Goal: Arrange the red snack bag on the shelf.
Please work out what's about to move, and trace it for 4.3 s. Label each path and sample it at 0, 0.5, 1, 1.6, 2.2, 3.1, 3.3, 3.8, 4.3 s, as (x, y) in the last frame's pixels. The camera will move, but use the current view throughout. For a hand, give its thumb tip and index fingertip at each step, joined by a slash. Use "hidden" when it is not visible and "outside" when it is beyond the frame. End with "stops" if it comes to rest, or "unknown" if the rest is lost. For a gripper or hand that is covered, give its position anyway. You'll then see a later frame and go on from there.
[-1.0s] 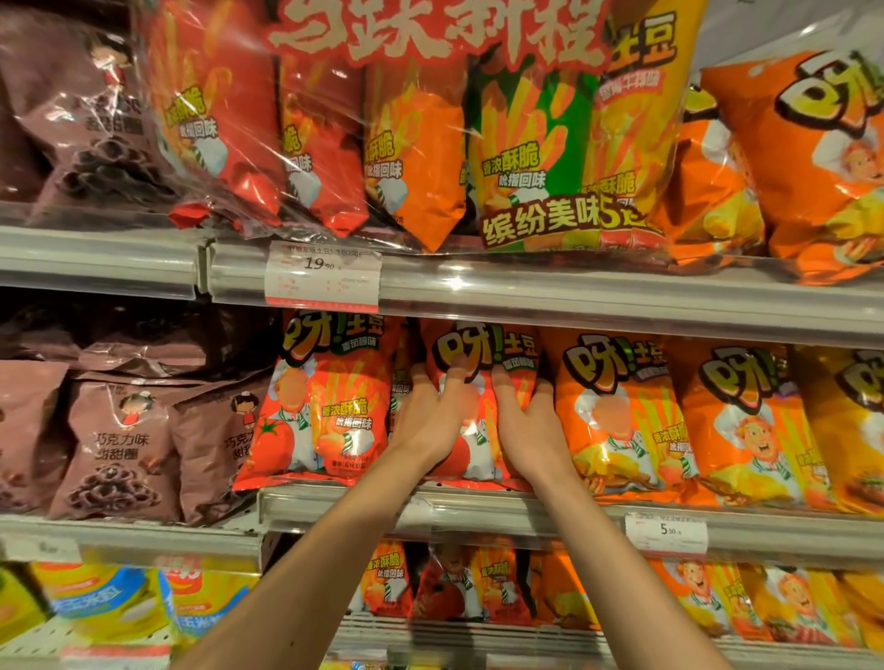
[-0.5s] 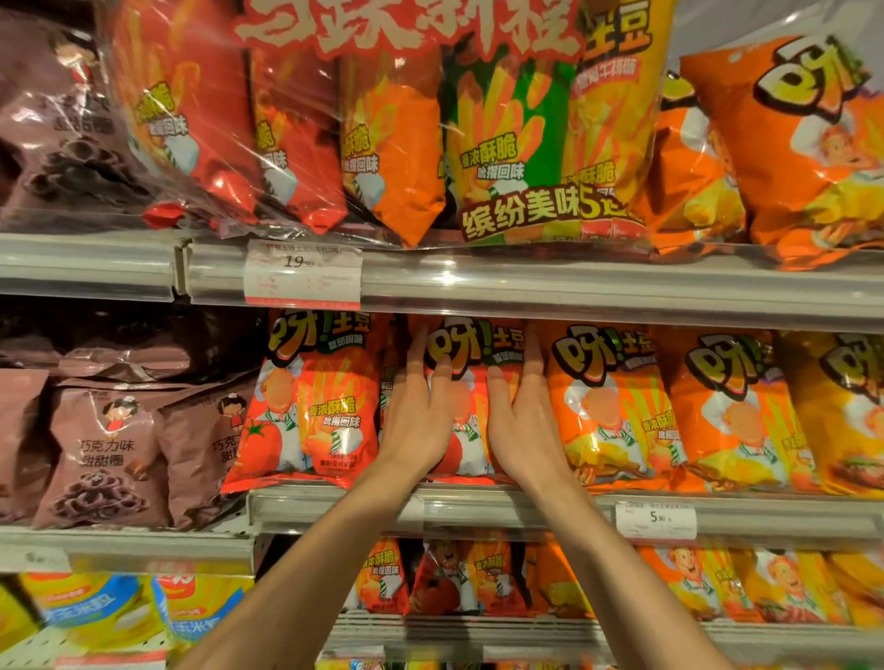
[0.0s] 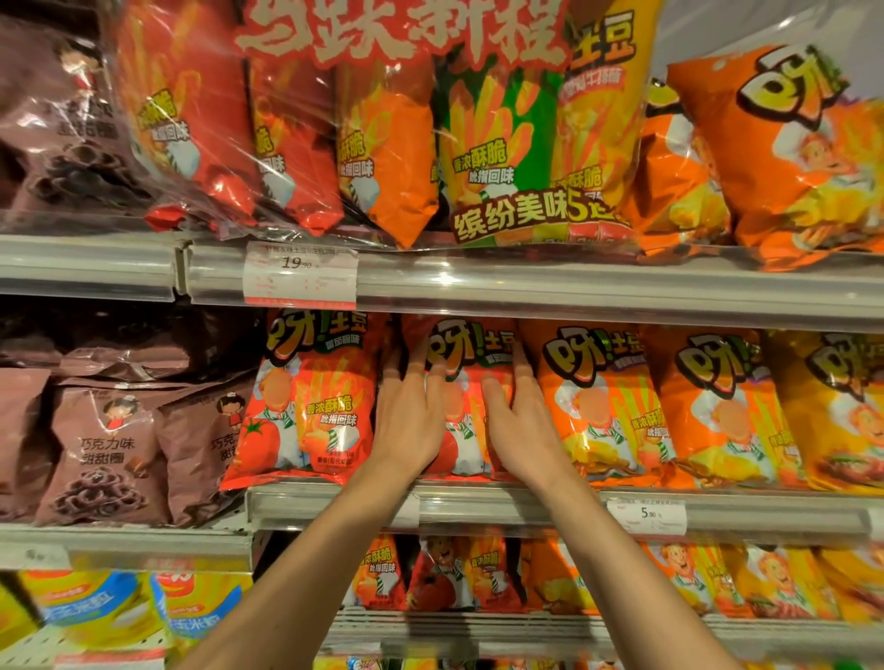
red tomato snack bag: (464, 399) (463, 395) (442, 399) stops
red tomato snack bag: (309, 398) (309, 398) (309, 398) (303, 394) (330, 391) (341, 394) (340, 393) (336, 396) (333, 396)
left hand: (437, 363)/(430, 339) (424, 456)/(422, 423) (281, 551)/(291, 527) (246, 443)/(245, 403) (280, 390)/(255, 352) (295, 362)/(284, 345) (287, 357)/(270, 323) (285, 366)/(310, 343) (292, 370)/(301, 340)
right hand: (488, 374)/(513, 348) (513, 470)/(508, 447) (416, 599)/(421, 584) (326, 436)/(343, 416) (346, 388)/(377, 360) (340, 366)/(397, 359) (340, 365)/(394, 341) (357, 399)/(346, 408) (335, 391)/(343, 375)

